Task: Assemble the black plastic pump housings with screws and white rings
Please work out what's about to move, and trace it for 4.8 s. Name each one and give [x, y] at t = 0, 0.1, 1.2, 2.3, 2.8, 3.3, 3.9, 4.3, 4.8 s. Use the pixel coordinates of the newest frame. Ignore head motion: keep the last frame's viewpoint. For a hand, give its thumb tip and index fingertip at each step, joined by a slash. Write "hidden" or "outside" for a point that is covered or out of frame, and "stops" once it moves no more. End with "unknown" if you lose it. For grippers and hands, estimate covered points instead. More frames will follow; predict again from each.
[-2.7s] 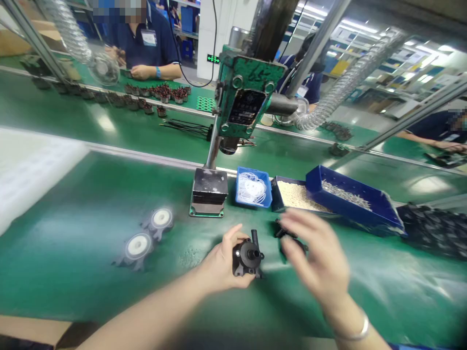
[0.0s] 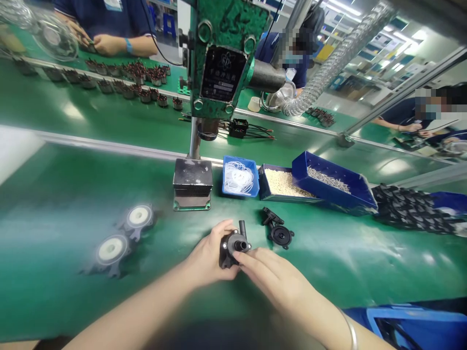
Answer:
assembled black pump housing: [235, 248] [235, 249] [235, 248] [391, 242] [427, 243] stops
small white shaft pin: hidden hidden hidden hidden hidden hidden hidden [450, 190] [297, 202]
tiny cream washer: hidden hidden hidden hidden hidden hidden hidden [287, 184] [272, 219]
left hand: [235, 268]/[231, 221] [236, 268]/[231, 221] [234, 266]/[240, 235] unknown
right hand: [255, 274]/[235, 256] [257, 273]/[234, 257] [250, 280]/[237, 273] [408, 245]/[415, 239] [447, 242]/[458, 241] [356, 191]/[355, 190] [367, 191]/[364, 193] outside/[446, 190] [309, 208]/[291, 208]

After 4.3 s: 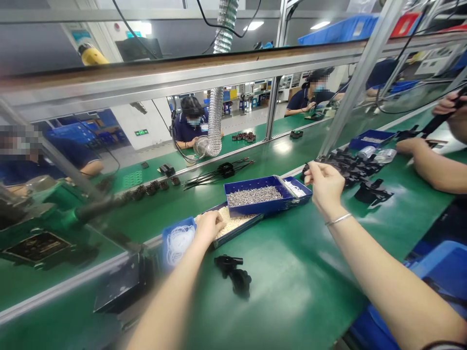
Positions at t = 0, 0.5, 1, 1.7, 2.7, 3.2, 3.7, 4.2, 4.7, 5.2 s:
black pump cover with spout: [227, 263] [227, 263] [227, 263] [227, 263] [227, 263] [227, 263] [224, 264] [174, 293] [170, 304] [172, 309]
small white shaft pin: [306, 167] [188, 263] [166, 297] [172, 305] [177, 315] [175, 313] [208, 270] [151, 310] [162, 297] [162, 302]
tiny cream washer: [221, 223] [189, 286] [161, 304] [170, 307] [175, 316] [173, 314] [206, 270] [150, 310] [161, 297] [160, 302]
left hand: [223, 223]/[222, 224] [188, 279]/[184, 287] [160, 301]/[166, 310] [175, 305]/[172, 309] [178, 315]/[176, 313] [177, 317]/[178, 302] [188, 313]/[182, 284] [147, 306]/[156, 283] [143, 296]/[159, 285] [150, 296]/[166, 289]
right hand: [310, 163]/[307, 167] [191, 267]/[193, 267] [168, 301]/[175, 307] [173, 304]/[182, 314] [176, 308]/[185, 322] [177, 306]/[185, 316] [211, 275]/[209, 285] [154, 311]/[146, 316] [165, 293]/[171, 309] [165, 298]/[170, 312]

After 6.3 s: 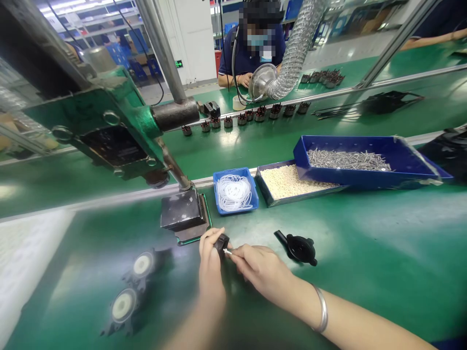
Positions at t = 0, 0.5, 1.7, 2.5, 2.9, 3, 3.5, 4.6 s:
black pump cover with spout: [222, 244] [226, 237] [224, 255] [204, 270] [213, 272] [214, 274] [215, 280] [163, 203]
pump base with white rotor: [123, 307] [123, 307] [206, 297] [213, 287] [209, 289] [209, 291] [210, 298] [164, 217]
small white shaft pin: [228, 252] hidden [220, 271] hidden hidden hidden hidden hidden
left hand: [214, 249]/[225, 233] [227, 245]/[231, 226] [213, 317]/[206, 269] [224, 301]/[209, 250] [226, 302]/[213, 265] [226, 303]/[214, 268] [228, 304]/[216, 269] [185, 220]/[168, 194]
right hand: [236, 256]/[238, 266] [234, 244]/[233, 238] [227, 245]/[225, 242] [204, 271]/[208, 263] [208, 281]/[220, 274] [208, 280]/[223, 276] [209, 282]/[224, 279] unknown

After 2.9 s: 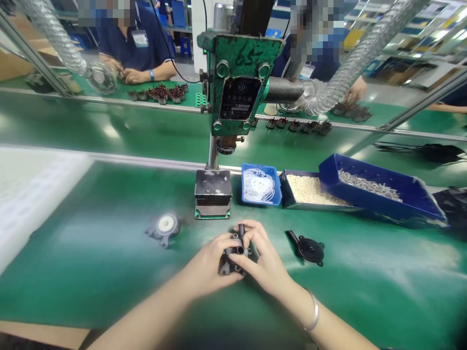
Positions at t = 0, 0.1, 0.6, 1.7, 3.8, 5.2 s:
black pump cover with spout: [238, 247] [238, 249] [238, 252] [220, 171] [270, 250] [263, 255]
pump base with white rotor: [231, 261] [231, 262] [233, 266] [219, 183] [268, 263] [265, 270]
bunch of small silver screws: hidden hidden hidden hidden [356, 172] [276, 226]
left hand: [239, 277]/[237, 242] [239, 278]/[238, 245] [241, 279]/[236, 247] [231, 192]/[218, 165] [265, 267]/[278, 252] [259, 222]/[260, 227]

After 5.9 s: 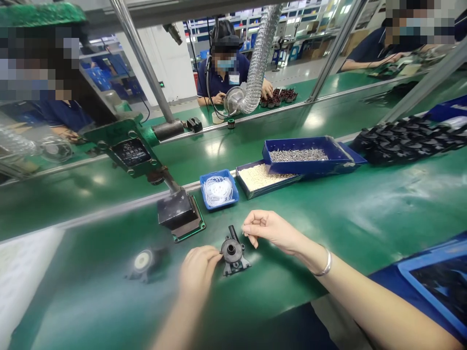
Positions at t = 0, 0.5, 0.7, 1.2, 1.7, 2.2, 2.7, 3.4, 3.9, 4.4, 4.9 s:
bunch of small silver screws: [244, 231] [246, 237] [245, 239] [241, 241] [246, 230] [246, 230] [242, 233] [243, 225] [245, 238] [244, 243] [233, 237]
left hand: [217, 254]/[219, 256] [217, 263]/[225, 256] [219, 260]/[221, 247] [237, 247]/[238, 240] [227, 234]/[228, 234] [227, 240]/[233, 238] [242, 244]/[241, 235] [221, 248]/[228, 243] [234, 266]/[240, 265] stops
right hand: [242, 229]/[246, 230] [246, 236]/[250, 236] [245, 237]/[248, 238] [244, 245]/[243, 245] [249, 230]/[247, 230] [248, 231]/[246, 232] [243, 234]/[241, 233] [247, 228]/[241, 228] [249, 237]/[242, 241] [250, 242]/[239, 244] [247, 247]/[232, 239]

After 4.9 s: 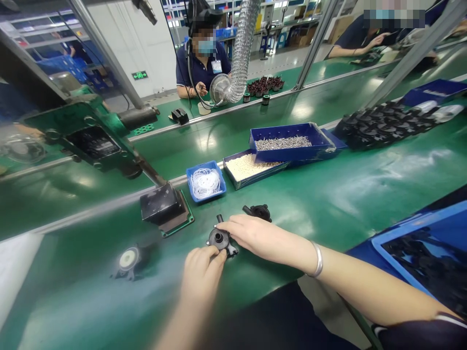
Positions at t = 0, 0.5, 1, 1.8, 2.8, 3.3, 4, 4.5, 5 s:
black pump cover with spout: [219, 238] [219, 238] [218, 238] [218, 238] [221, 238] [287, 197] [425, 139] [432, 133] [432, 133]
pump base with white rotor: [225, 248] [220, 249] [217, 248] [217, 249] [221, 249] [283, 207] [420, 146] [430, 140] [430, 140]
left hand: [219, 255]/[225, 253] [222, 254]/[215, 235] [225, 254]/[218, 236] [226, 254]/[218, 234] [228, 264]/[218, 234] unknown
right hand: [232, 235]/[217, 229] [240, 244]/[227, 234] [236, 243]/[230, 240] [236, 244]/[230, 240] [236, 260]/[221, 244] [292, 223]/[287, 207] [425, 140]/[430, 133] [313, 141]/[316, 142] [318, 139]/[321, 141]

